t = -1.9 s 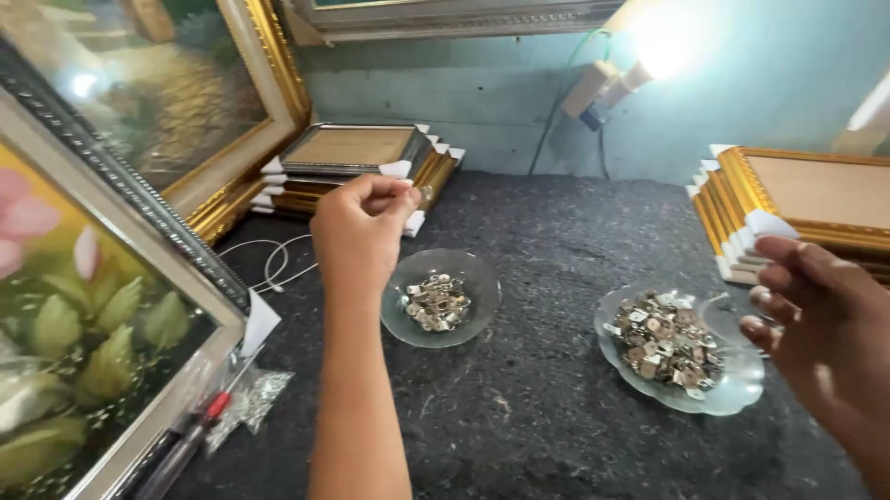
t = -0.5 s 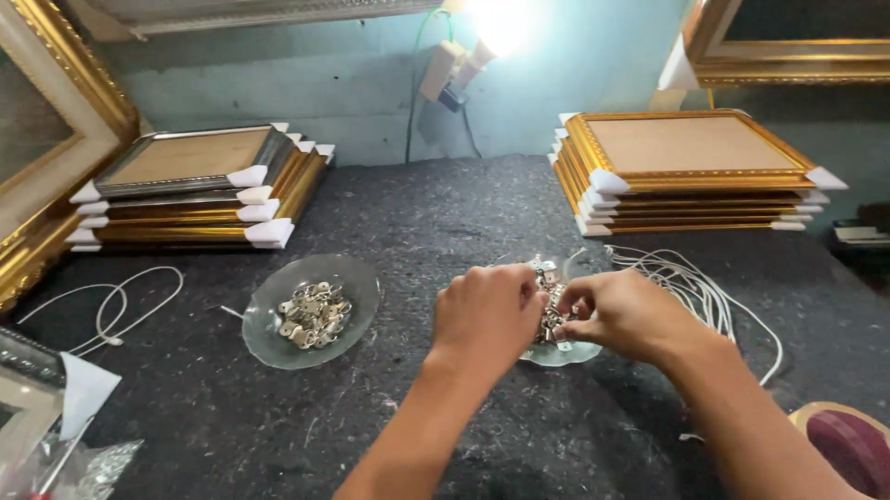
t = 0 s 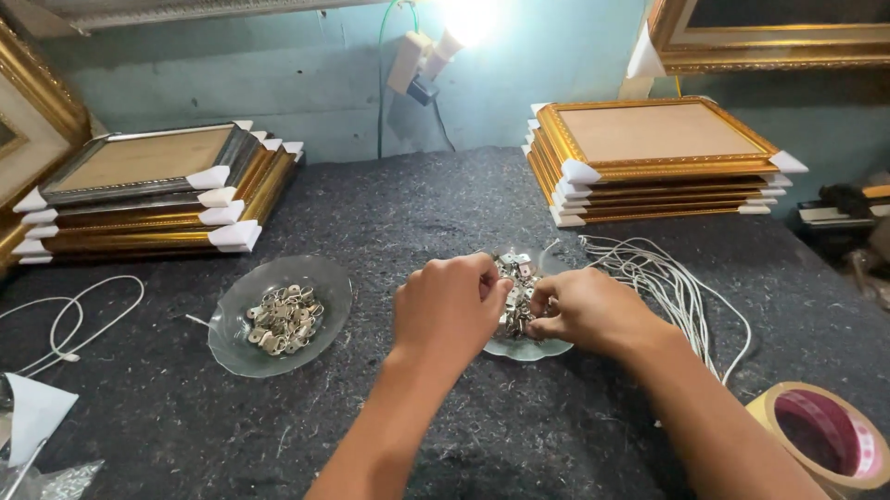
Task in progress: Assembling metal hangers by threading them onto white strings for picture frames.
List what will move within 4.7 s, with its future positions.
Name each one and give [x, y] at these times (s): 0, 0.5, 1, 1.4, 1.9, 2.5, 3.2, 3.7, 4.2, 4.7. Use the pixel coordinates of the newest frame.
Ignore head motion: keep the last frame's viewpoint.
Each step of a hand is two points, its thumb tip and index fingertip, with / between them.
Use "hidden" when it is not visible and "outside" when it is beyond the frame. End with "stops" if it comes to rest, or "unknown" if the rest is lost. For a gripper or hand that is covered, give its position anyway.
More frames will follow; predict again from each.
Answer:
small metal hanger plate: hidden [529, 273] [529, 297] [523, 250] [500, 251] [500, 251] [502, 253] [499, 249] [510, 241] [513, 235]
left hand: [492, 289]/[494, 287] [498, 291]/[499, 287] [494, 288]/[498, 286] [507, 270]/[507, 251] [496, 265]/[498, 247] [497, 264]/[497, 247] [497, 266]/[499, 248] [492, 261]/[494, 244] [502, 253]/[503, 232] [499, 245]/[499, 225]
right hand: [533, 329]/[540, 323] [537, 286]/[536, 276] [534, 305]/[541, 301] [520, 262]/[521, 267] [547, 282]/[554, 281] [549, 274]/[550, 275] [543, 315]/[536, 312] [532, 281]/[531, 279] [536, 231]/[529, 223] [522, 239]/[509, 232]

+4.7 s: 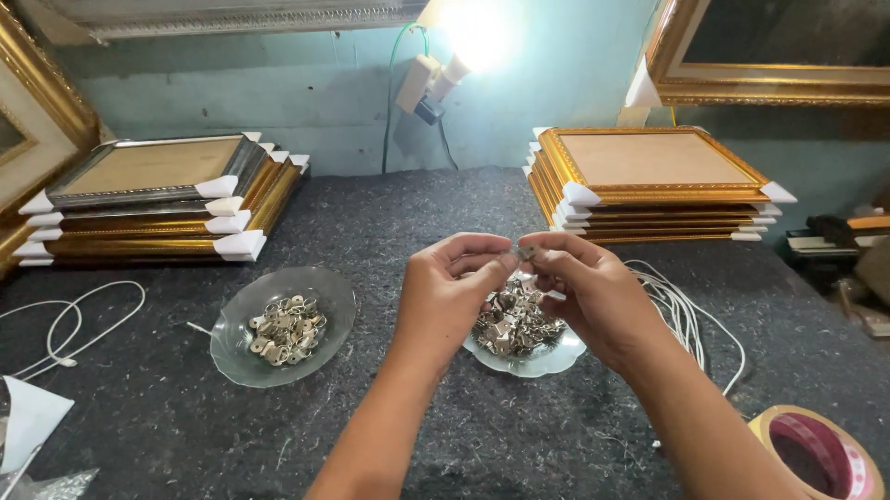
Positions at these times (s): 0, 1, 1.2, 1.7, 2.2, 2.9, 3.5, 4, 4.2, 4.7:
small metal hanger plate: [523, 253] [525, 244] [530, 240] [528, 244] [537, 242] [534, 241] [538, 244] [523, 237] [525, 235] [540, 247]
left hand: [510, 262]/[510, 242] [517, 248]/[513, 233] [520, 252]/[519, 238] [517, 252]/[519, 240] [529, 250]/[527, 239] [521, 248]/[524, 234] [530, 245]/[533, 235] [518, 243]/[517, 225] [517, 242]/[522, 227] [527, 246]/[539, 245]
right hand: [531, 257]/[518, 250] [523, 269]/[530, 231] [520, 273]/[528, 231] [526, 257]/[535, 240] [544, 237]/[543, 244] [543, 236]/[528, 238] [554, 232]/[535, 234] [527, 248]/[528, 235] [529, 246]/[534, 228] [548, 248]/[549, 244]

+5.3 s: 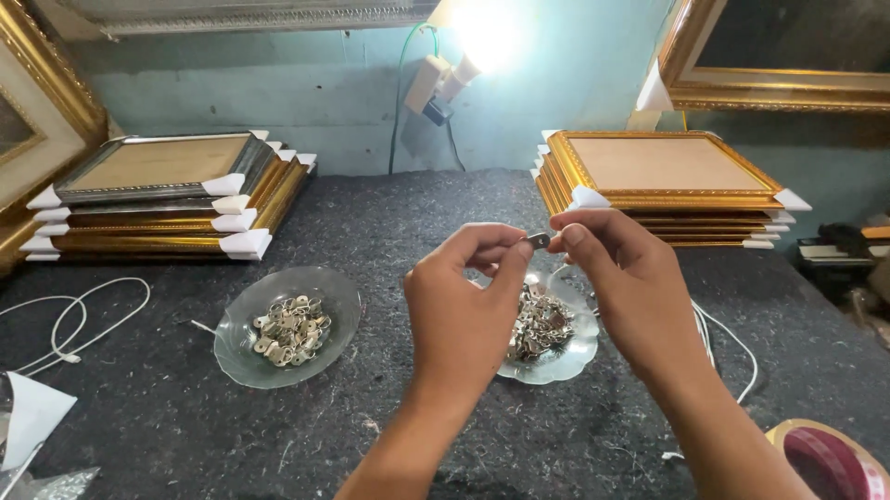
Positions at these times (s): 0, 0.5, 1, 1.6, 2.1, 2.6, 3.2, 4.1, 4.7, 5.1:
small metal hanger plate: [538, 240] [546, 236] [544, 248] [536, 248] [537, 251] [543, 256] [508, 247] [226, 233] [200, 229] hidden
left hand: [526, 251]/[527, 240] [537, 242]/[536, 232] [538, 253]/[534, 237] [525, 252]/[537, 249] [522, 259]/[540, 249] [529, 273]/[540, 268] [496, 262]/[494, 242] [204, 228]/[207, 227] [169, 207]/[194, 204] [480, 252]/[487, 267]
right hand: [564, 229]/[554, 220] [554, 237]/[547, 233] [566, 247]/[553, 236] [542, 257]/[547, 259] [545, 258]/[551, 251] [549, 263]/[551, 261] [553, 236]/[545, 229] [555, 247]/[547, 243] [567, 237]/[561, 237] [568, 262]/[568, 262]

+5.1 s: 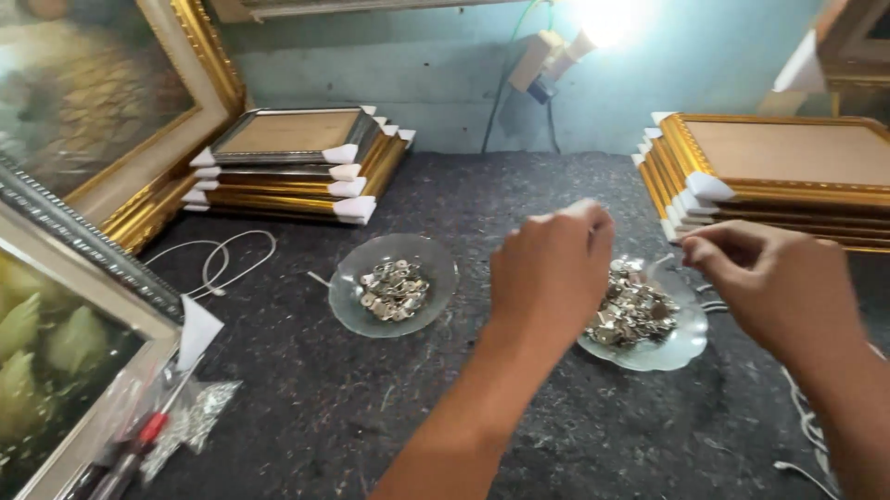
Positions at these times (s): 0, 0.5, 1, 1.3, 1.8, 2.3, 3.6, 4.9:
small metal hanger plate: hidden hidden [650, 253] [645, 259] [633, 246] [621, 234] [632, 241] [661, 222]
small metal hanger ring: hidden hidden hidden hidden hidden [652, 272] [659, 240] [663, 232]
left hand: [602, 224]/[604, 241] [620, 261]/[619, 266] [644, 264]/[639, 251] [638, 259]/[643, 252] [619, 252]/[621, 237] [607, 240]/[613, 223] [619, 242]/[615, 232] [654, 232]/[656, 217]
right hand: [690, 245]/[687, 246] [655, 311]/[657, 311] [660, 282]/[652, 272] [642, 275]/[645, 260] [643, 310]/[641, 302] [664, 278]/[659, 266] [661, 241]/[665, 214] [650, 253]/[666, 215]

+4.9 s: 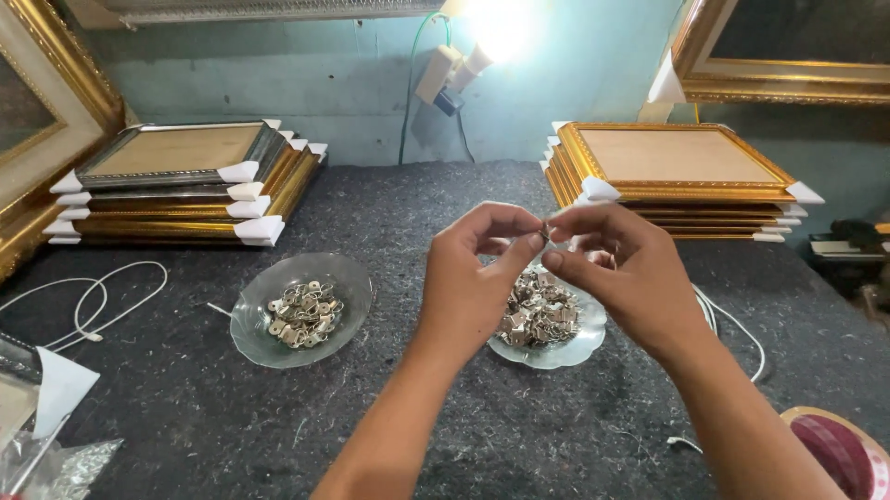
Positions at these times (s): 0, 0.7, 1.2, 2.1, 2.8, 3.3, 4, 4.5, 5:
small metal hanger plate: [545, 231] [556, 237] [550, 232] [541, 246] [547, 242] [552, 239] [548, 235] [541, 230] [298, 185]
left hand: [538, 241]/[539, 226] [550, 243]/[549, 228] [538, 240]/[541, 230] [534, 247]/[533, 250] [543, 255]/[539, 261] [546, 246]/[547, 250] [540, 236]/[544, 235] [528, 240]/[535, 225] [284, 192]/[291, 194]
right hand: [537, 260]/[552, 223] [557, 233]/[561, 235] [556, 225]/[554, 218] [548, 254]/[541, 258] [560, 264]/[557, 279] [564, 233]/[552, 241] [559, 233]/[551, 239] [551, 239]/[550, 220] [562, 236]/[549, 236]

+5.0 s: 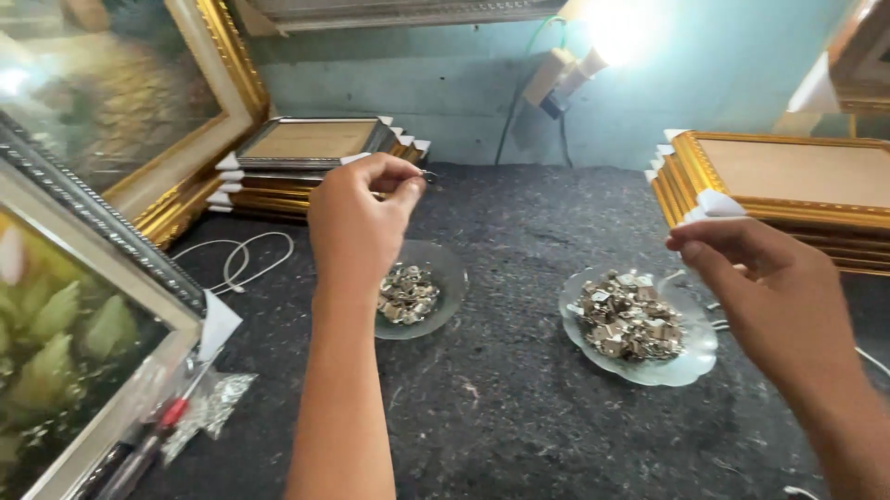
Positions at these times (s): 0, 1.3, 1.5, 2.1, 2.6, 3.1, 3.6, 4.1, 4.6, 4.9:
small metal hanger plate: hidden hidden hidden [660, 288] [651, 279] [640, 275] [639, 279] [633, 277] [648, 267] [647, 260]
left hand: [418, 182]/[423, 184] [634, 272]/[615, 276] [626, 285]/[620, 281] [657, 279]/[657, 273] [641, 280]/[647, 263] [626, 270]/[634, 257] [625, 273]/[634, 260] [615, 272]/[628, 259] [629, 272]/[625, 263] [625, 263]/[622, 260]
right hand: [687, 248]/[671, 246] [667, 311]/[668, 312] [674, 340]/[669, 337] [658, 301]/[664, 289] [668, 344]/[665, 342] [679, 315]/[678, 312] [655, 339]/[657, 336] [675, 302]/[668, 296] [664, 277]/[669, 273] [658, 270]/[665, 259]

